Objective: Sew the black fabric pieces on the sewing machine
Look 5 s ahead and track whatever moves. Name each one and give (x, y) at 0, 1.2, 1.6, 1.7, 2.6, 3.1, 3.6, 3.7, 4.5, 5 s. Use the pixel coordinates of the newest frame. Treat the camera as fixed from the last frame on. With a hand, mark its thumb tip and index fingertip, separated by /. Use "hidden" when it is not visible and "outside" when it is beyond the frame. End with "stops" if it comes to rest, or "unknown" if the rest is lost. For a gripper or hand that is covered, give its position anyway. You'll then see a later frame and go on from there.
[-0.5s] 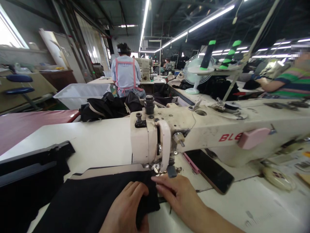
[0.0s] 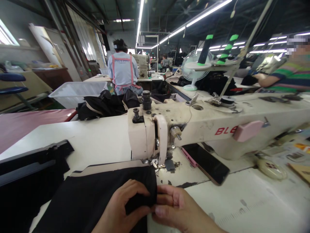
black fabric piece with beige trim: (97, 195) (103, 190) (102, 192) (102, 193) (102, 177) (105, 168) (122, 189) (139, 192) (135, 189) (136, 188)
right hand: (157, 216)/(148, 194) (152, 205)/(158, 216) (158, 212)/(155, 214) (161, 212)/(156, 205) (153, 190)/(147, 189) (158, 182)/(147, 173) (166, 190)/(157, 177) (166, 204)/(158, 199) (160, 187)/(157, 189) (159, 179)/(159, 185)

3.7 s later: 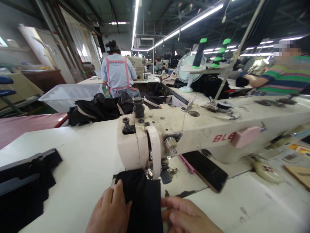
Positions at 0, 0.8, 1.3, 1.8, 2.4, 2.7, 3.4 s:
left hand: (122, 194)/(125, 182) (157, 204)/(154, 191) (147, 206)/(159, 186) (148, 205)/(157, 183) (147, 189)/(154, 185) (148, 181)/(147, 186) (143, 174)/(144, 180)
right hand: (163, 219)/(154, 212) (157, 200)/(154, 201) (155, 190)/(155, 197) (157, 190)/(156, 198) (153, 194)/(154, 199) (154, 193)/(154, 196) (151, 205)/(144, 199)

